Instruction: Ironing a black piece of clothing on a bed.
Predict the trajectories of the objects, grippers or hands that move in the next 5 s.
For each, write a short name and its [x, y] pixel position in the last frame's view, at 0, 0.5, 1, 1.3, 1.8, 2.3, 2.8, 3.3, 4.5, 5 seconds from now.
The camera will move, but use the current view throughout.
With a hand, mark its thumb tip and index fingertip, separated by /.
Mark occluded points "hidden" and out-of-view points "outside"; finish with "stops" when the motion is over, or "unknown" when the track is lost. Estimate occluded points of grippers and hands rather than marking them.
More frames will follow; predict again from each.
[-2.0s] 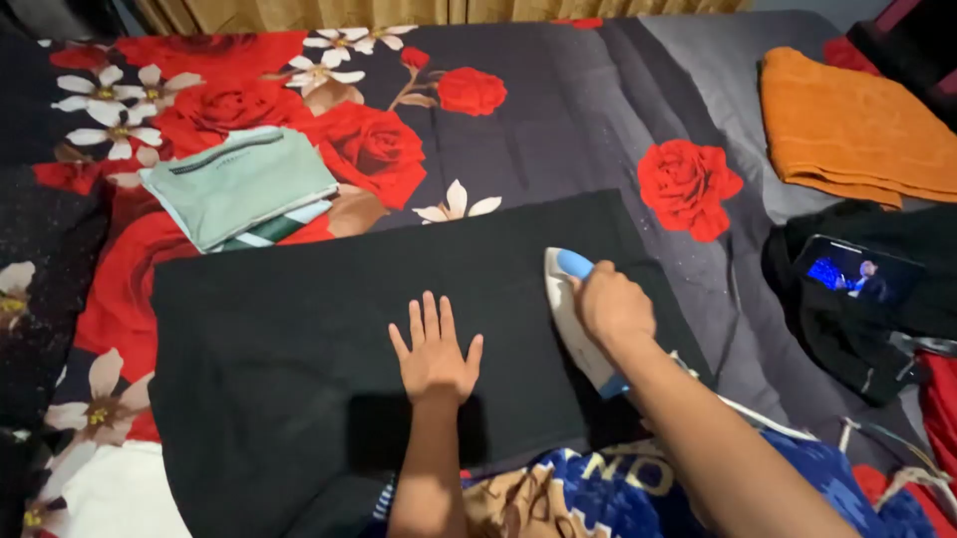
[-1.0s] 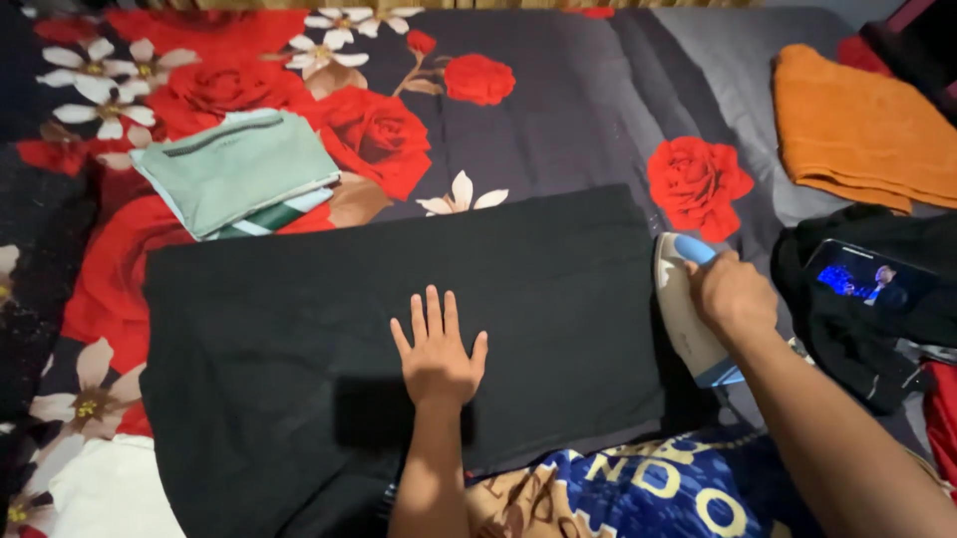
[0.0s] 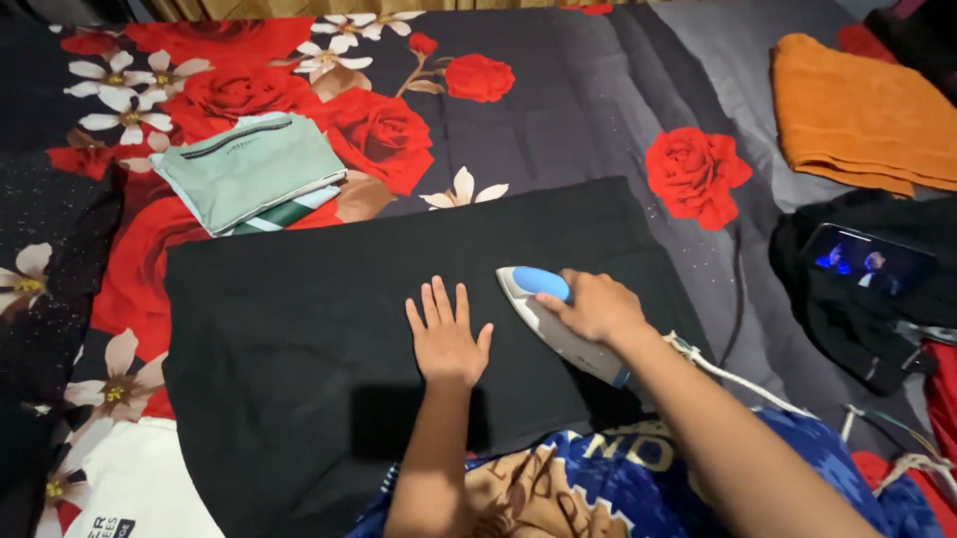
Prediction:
white and blue iron: [564, 321] [571, 328] [523, 338] [509, 340] [524, 340] [589, 342] [595, 350] [527, 353] [618, 322] [499, 341]
left hand: [488, 325]/[457, 283] [436, 325]/[414, 278] [407, 335]/[368, 302] [409, 335]/[368, 301] [441, 340]/[418, 301] [447, 347]/[419, 303] [469, 372]/[419, 304] [466, 398]/[418, 299] [468, 377]/[422, 301] [466, 372]/[419, 299]
right hand: [537, 298]/[564, 289] [554, 321]/[584, 305] [502, 335]/[525, 309] [476, 354]/[512, 316] [495, 359]/[530, 322] [558, 356]/[596, 326] [565, 362]/[599, 330] [503, 371]/[533, 334] [597, 322]/[631, 296] [478, 353]/[511, 313]

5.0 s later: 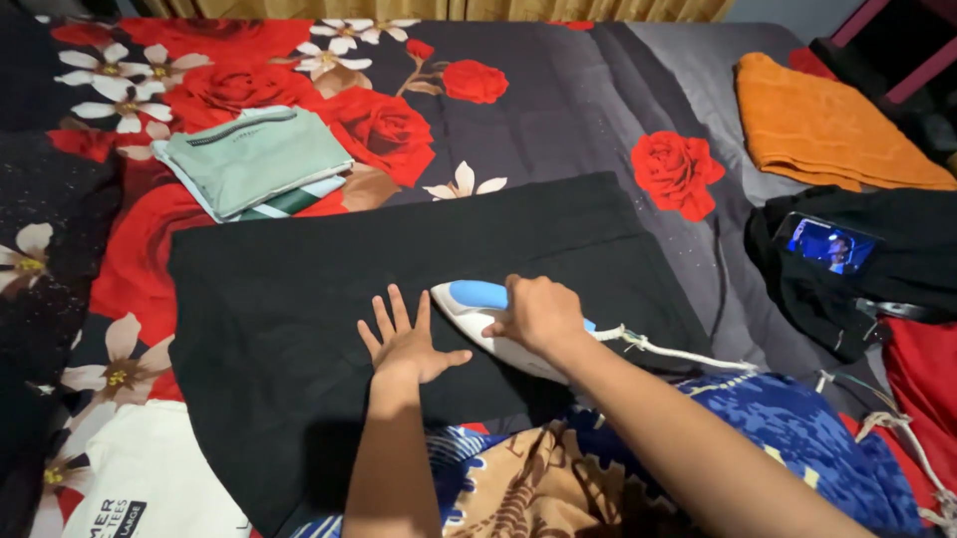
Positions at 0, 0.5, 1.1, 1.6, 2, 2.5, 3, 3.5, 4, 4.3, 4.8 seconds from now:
white and blue iron: [505, 326] [552, 304] [627, 301] [593, 317] [525, 320] [538, 343] [565, 366] [553, 308] [573, 324] [581, 331] [595, 346]
left hand: [470, 360]/[421, 291] [470, 357]/[421, 289] [474, 357]/[423, 289] [466, 377]/[418, 278] [459, 386]/[415, 278] [461, 327]/[406, 282] stops
right hand: [486, 337]/[516, 300] [527, 307]/[556, 278] [605, 295]/[641, 275] [571, 312]/[603, 292] [525, 317]/[540, 298] [552, 353]/[554, 335] [586, 396]/[584, 365] [533, 343]/[570, 309] [544, 332]/[584, 321] [552, 343]/[598, 334] [565, 362]/[614, 341]

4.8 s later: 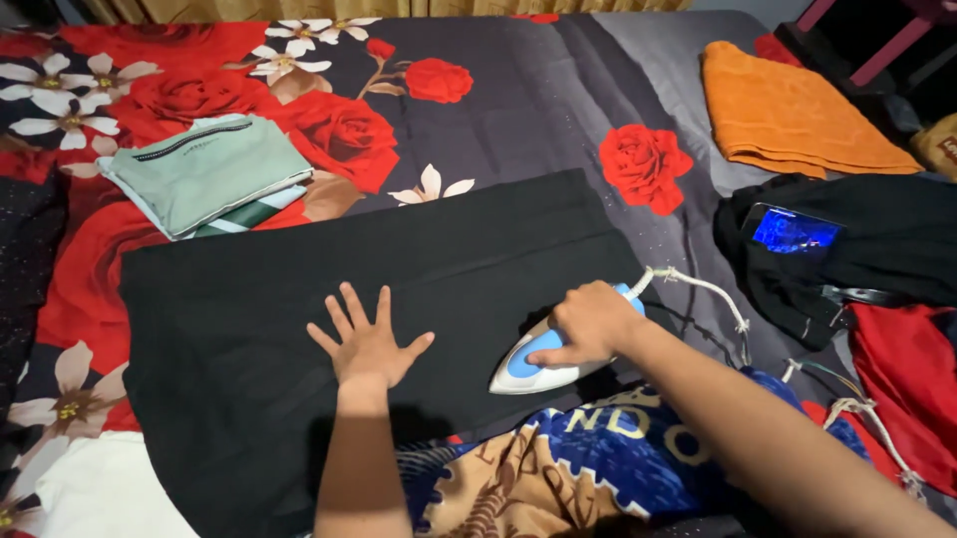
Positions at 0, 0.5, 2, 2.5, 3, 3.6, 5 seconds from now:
white and blue iron: [564, 345] [538, 315] [562, 342] [567, 307] [574, 319] [592, 342] [599, 329]
left hand: [430, 338]/[381, 287] [436, 338]/[397, 286] stops
right hand: [533, 363]/[583, 338] [508, 324]/[555, 312] [536, 363]/[577, 340] [539, 300]/[582, 297] [546, 321]/[583, 312] [566, 350]/[607, 337] [574, 334]/[610, 319]

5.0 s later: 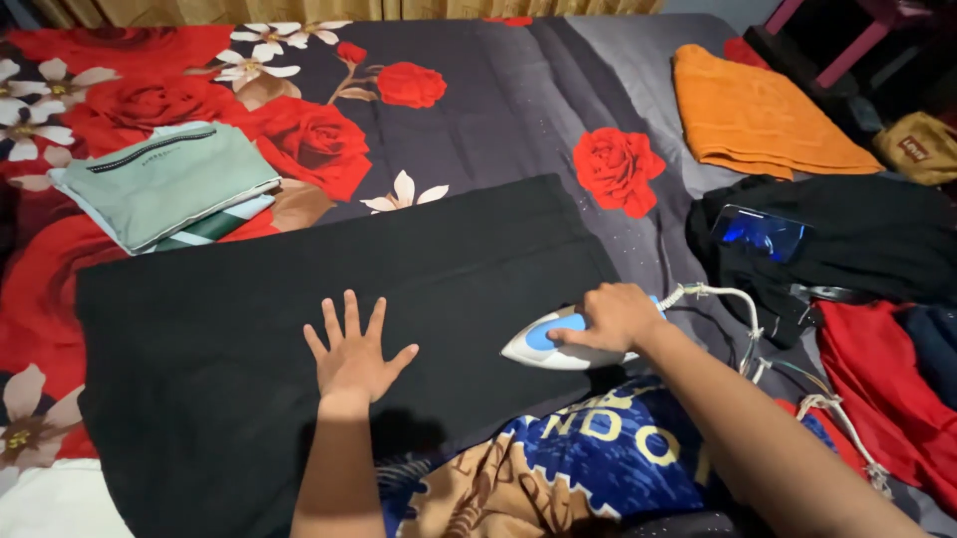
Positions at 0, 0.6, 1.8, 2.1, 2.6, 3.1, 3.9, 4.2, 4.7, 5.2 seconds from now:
white and blue iron: [579, 335] [580, 330] [614, 324] [560, 299] [546, 322] [553, 338] [490, 317] [487, 324] [505, 367] [484, 309]
left hand: [415, 349]/[378, 298] [417, 352]/[371, 288] [416, 349]/[374, 294] [416, 350]/[378, 292] [418, 344]/[376, 288] [417, 344]/[380, 291] [388, 324]/[364, 283] [389, 327]/[364, 289] [401, 346]/[382, 305] [390, 335]/[361, 293]
right hand: [553, 341]/[589, 325] [556, 338]/[602, 319] [587, 332]/[626, 312] [537, 302]/[562, 287] [518, 322]/[559, 315] [523, 342]/[560, 328] [452, 319]/[504, 311] [453, 322]/[504, 312] [471, 375]/[517, 348] [454, 298]/[510, 298]

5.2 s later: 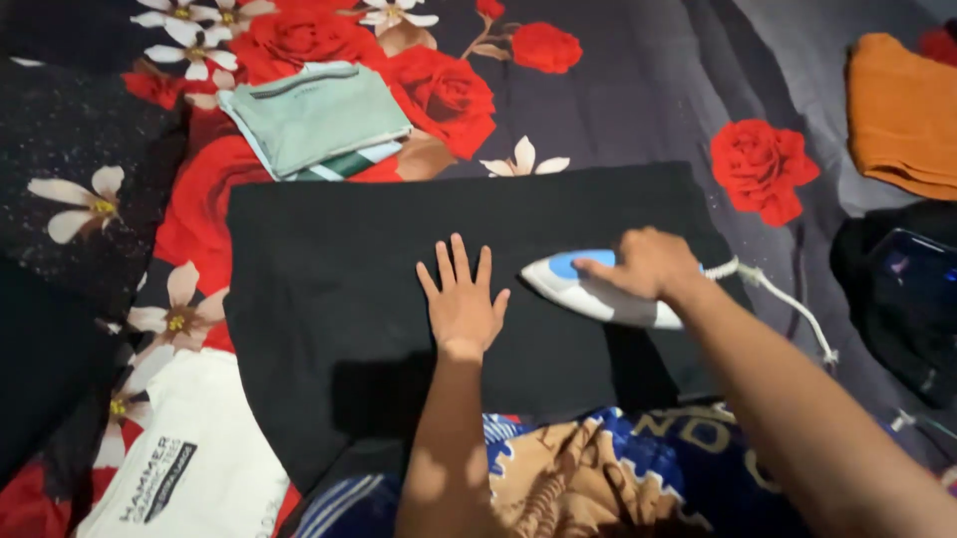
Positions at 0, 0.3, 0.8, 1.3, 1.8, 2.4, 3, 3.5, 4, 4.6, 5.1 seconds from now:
white and blue iron: [606, 287] [606, 301] [624, 359] [589, 278] [581, 294] [601, 347] [572, 301] [581, 352] [589, 360] [552, 298] [574, 352]
left hand: [505, 293]/[484, 247] [510, 294]/[494, 250] [523, 321]/[507, 275] [479, 286]/[465, 242] [483, 289]/[455, 243] [493, 314]/[468, 262] [461, 293]/[451, 247] [475, 303]/[467, 259] [476, 304]/[461, 258] [446, 294]/[432, 246] [460, 300]/[445, 260]
right hand: [579, 270]/[634, 281] [580, 290]/[633, 295] [593, 360]/[636, 342] [554, 283]/[598, 274] [548, 289]/[593, 284] [561, 346]/[613, 333] [533, 297]/[585, 285] [544, 355]/[601, 340] [555, 371]/[604, 347] [519, 291]/[574, 294] [537, 361]/[587, 343]

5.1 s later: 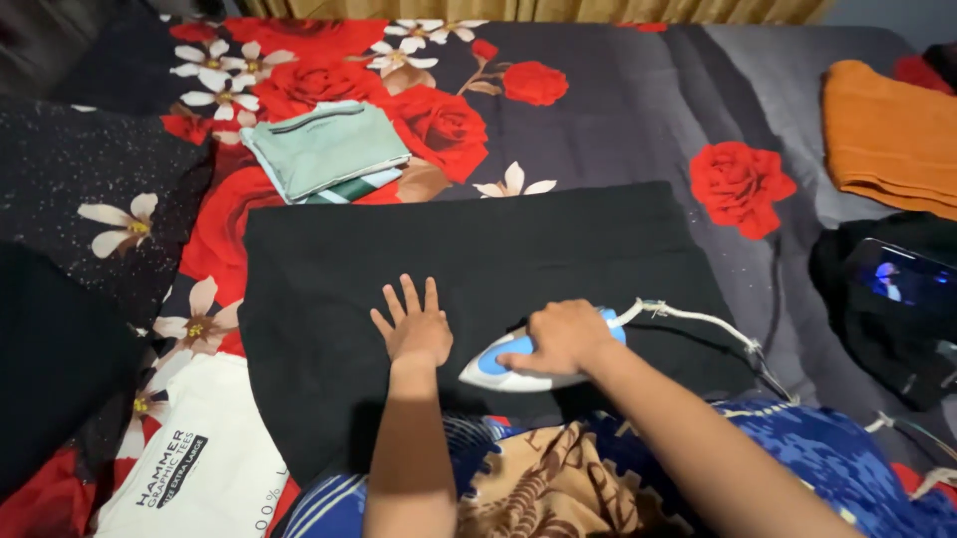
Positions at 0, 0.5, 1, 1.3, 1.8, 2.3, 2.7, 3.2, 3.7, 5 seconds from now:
white and blue iron: [538, 356] [548, 368] [539, 300] [545, 314] [564, 355] [551, 326] [556, 290] [565, 310] [573, 331] [550, 312]
left hand: [441, 314]/[428, 279] [461, 319]/[432, 280] [458, 315]/[424, 279] [459, 318]/[424, 283] [460, 320]/[428, 283] [462, 315]/[441, 267] [464, 306]/[440, 265] [469, 315]/[450, 277] [472, 322]/[455, 285] [468, 296]/[458, 259]
right hand: [503, 364]/[553, 348] [514, 378]/[568, 360] [503, 294]/[554, 291] [511, 311]/[557, 303] [528, 361]/[576, 351] [513, 335]/[564, 320] [527, 279]/[575, 282] [531, 308]/[576, 301] [536, 329]/[580, 322] [523, 318]/[564, 303]

